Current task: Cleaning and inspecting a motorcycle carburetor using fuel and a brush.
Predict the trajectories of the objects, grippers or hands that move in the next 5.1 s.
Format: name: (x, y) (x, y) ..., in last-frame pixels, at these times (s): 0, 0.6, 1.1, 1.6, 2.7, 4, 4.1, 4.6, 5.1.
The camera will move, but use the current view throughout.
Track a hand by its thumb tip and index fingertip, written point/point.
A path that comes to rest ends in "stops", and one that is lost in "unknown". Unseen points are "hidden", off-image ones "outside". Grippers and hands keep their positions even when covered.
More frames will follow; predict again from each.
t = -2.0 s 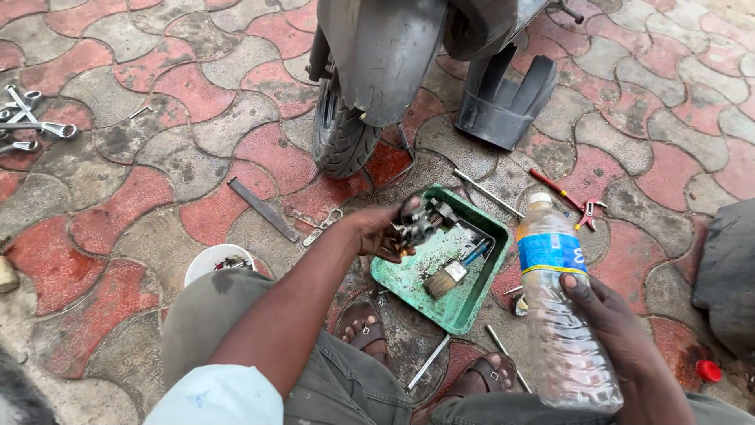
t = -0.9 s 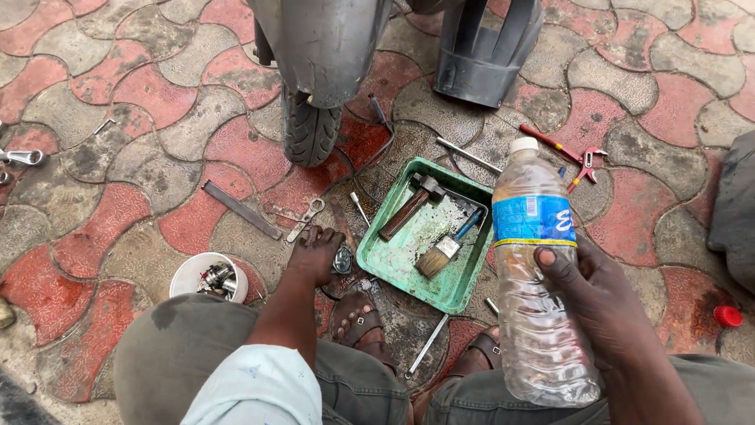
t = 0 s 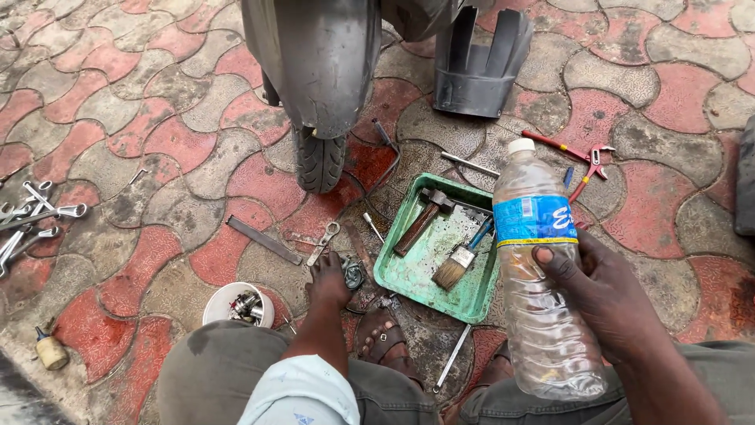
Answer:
clear plastic fuel bottle with blue label: (543, 267) (548, 267) (594, 235) (587, 235) (567, 230) (608, 224) (656, 214) (713, 224) (556, 259)
metal carburetor body: (352, 275) (352, 278) (352, 278) (339, 252) (343, 275) hidden hidden (341, 284) (341, 284)
left hand: (343, 290)/(328, 254) (347, 248)/(340, 235) (348, 256)/(351, 246) (329, 253)/(325, 246) (347, 291)/(343, 291) (451, 241)/(455, 205) (452, 242)/(454, 214) (424, 268)/(451, 225) (450, 237)/(440, 226)
right hand: (544, 253)/(537, 242) (547, 259)/(546, 242) (572, 252)/(614, 230) (568, 246)/(604, 225) (556, 239)/(580, 230) (593, 228)/(634, 216) (629, 223)/(674, 208) (669, 234)/(741, 230) (548, 266)/(567, 203)

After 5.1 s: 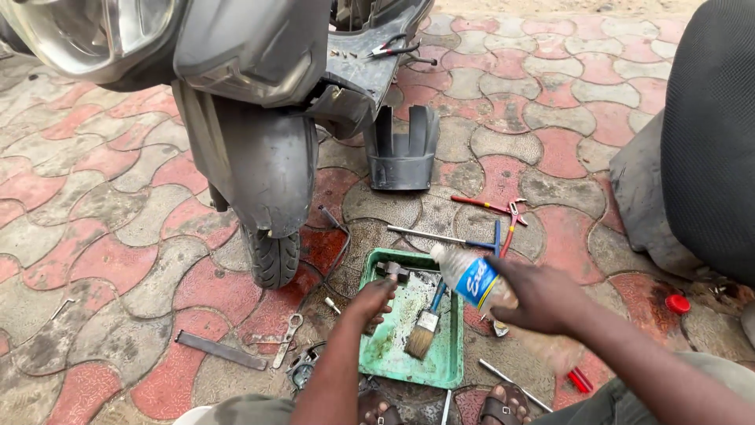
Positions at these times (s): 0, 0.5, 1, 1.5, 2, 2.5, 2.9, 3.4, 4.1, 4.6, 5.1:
clear plastic fuel bottle with blue label: (498, 300) (440, 402) (439, 393) (450, 387) (445, 393) (462, 384) (483, 313) (554, 265) (550, 262) (535, 264) (493, 262)
left hand: (406, 298)/(396, 288) (362, 283)/(392, 291) (366, 286)/(387, 296) (371, 291)/(390, 296) (379, 296)/(388, 297) (380, 287)/(383, 304) (395, 305)/(396, 290) (402, 300)/(386, 299) (381, 300)/(380, 267) (382, 299)/(379, 273) (380, 301)/(379, 276)
right hand: (493, 308)/(495, 250) (427, 403)/(426, 360) (424, 390)/(425, 351) (432, 383)/(438, 348) (432, 391)/(437, 346) (448, 384)/(444, 335) (476, 327)/(483, 278) (551, 274)/(558, 259) (555, 276)/(565, 249) (539, 276)/(535, 244) (506, 265)/(490, 244)

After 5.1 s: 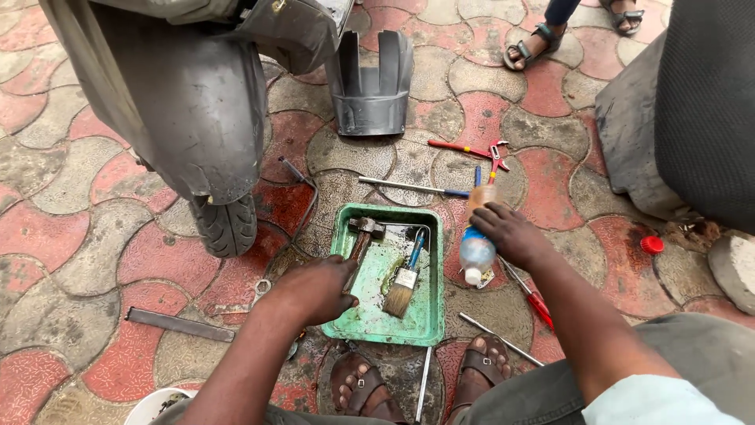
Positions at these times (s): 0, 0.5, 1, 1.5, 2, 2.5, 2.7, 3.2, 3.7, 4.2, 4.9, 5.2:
clear plastic fuel bottle with blue label: (479, 234) (454, 267) stops
small cream plastic carburetor float: (485, 279) (485, 279) (481, 273) (483, 268) (482, 267) (480, 269) (481, 272) (484, 271) (496, 261) (534, 246) (514, 253) (511, 254)
right hand: (493, 238)/(477, 214) (486, 239)/(481, 227) (488, 285)/(492, 273) (482, 278)/(495, 265) (477, 277)/(493, 268) (473, 278)/(490, 267) (475, 281)/(487, 267) (482, 282)/(488, 272) (492, 271)/(499, 263) (530, 249)/(543, 255) (514, 259)/(521, 254) (491, 265)/(494, 261)

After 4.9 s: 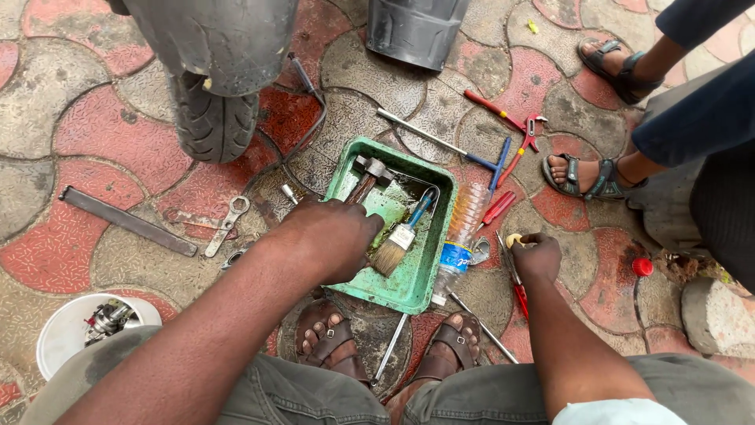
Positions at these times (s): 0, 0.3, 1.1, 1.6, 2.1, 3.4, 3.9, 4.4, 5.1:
clear plastic fuel bottle with blue label: (460, 242) (460, 242) (460, 242) (460, 242) (460, 242) (460, 242) (460, 242) (460, 242) (448, 252)
tiny brass carburetor jet: hidden hidden hidden hidden (410, 257) (378, 218) (383, 214) hidden hidden
left hand: (349, 254)/(364, 232) (359, 263)/(361, 230) (356, 266)/(356, 233) (399, 245)/(396, 227) (401, 254)/(397, 250) (376, 221)/(367, 218) (381, 215)/(371, 215) (368, 224)/(361, 221) (400, 248)/(395, 239)
right hand: (512, 247)/(520, 244) (490, 249)/(493, 245) (485, 250)/(490, 247) (460, 234)/(464, 236) (411, 260)/(413, 257) unknown

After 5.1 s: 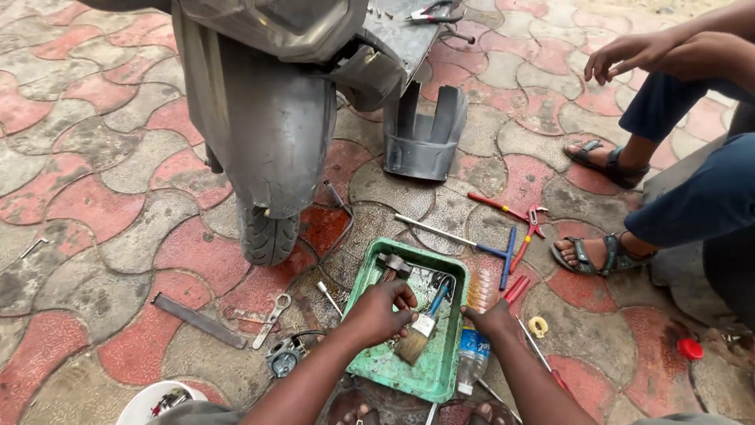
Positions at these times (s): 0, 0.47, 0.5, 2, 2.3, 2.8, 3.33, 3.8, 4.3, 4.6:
clear plastic fuel bottle with blue label: (477, 328) (496, 300) (499, 292) (513, 302) (518, 301) (533, 298) (537, 300) (535, 299) (542, 298) (533, 300)
tiny brass carburetor jet: hidden hidden hidden (422, 318) (423, 319) (430, 322) (428, 315) (424, 314) (432, 316) (436, 295)
left hand: (414, 313)/(410, 305) (405, 322)/(406, 314) (406, 322)/(407, 315) (416, 324)/(423, 316) (421, 324)/(420, 319) (429, 324)/(430, 316) (422, 320)/(428, 310) (424, 316)/(427, 306) (437, 318)/(430, 307) (427, 290)/(431, 279)
right hand: (464, 308)/(503, 302) (496, 275)/(498, 285) (502, 270)/(500, 280) (489, 309)/(517, 280) (491, 308)/(514, 282) (507, 304)/(533, 277) (510, 306)/(539, 280) (513, 304)/(542, 282) (523, 303)/(546, 285) (541, 291)/(542, 293)

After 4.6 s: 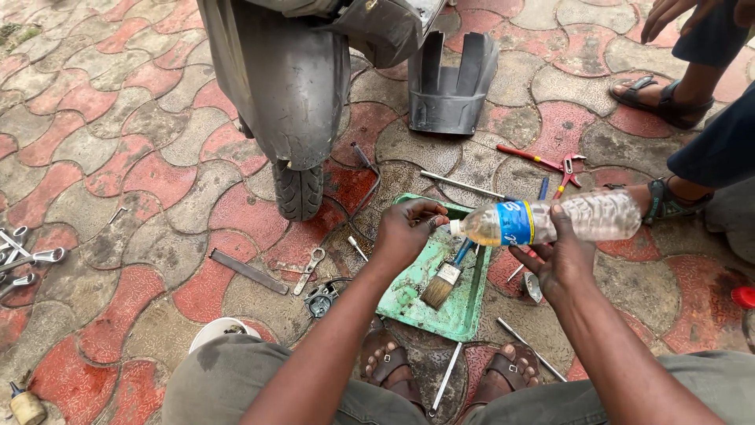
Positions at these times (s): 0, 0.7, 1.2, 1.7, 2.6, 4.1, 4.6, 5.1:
clear plastic fuel bottle with blue label: (547, 221) (508, 260) (522, 294) (517, 311) stops
tiny brass carburetor jet: (446, 221) (421, 203) (427, 224) (432, 244) (448, 231) hidden hidden hidden
left hand: (437, 216)/(441, 206) (405, 210)/(419, 193) (389, 208)/(401, 201) (422, 247)/(434, 202) (446, 238)/(443, 192) (405, 267)/(406, 241) (402, 276)/(403, 253) (399, 274)/(406, 246)
right hand: (554, 210)/(560, 215) (504, 230)/(520, 236) (503, 278)/(540, 254) (440, 258)/(441, 239) (456, 239)/(456, 235) (522, 286)/(496, 288) unknown

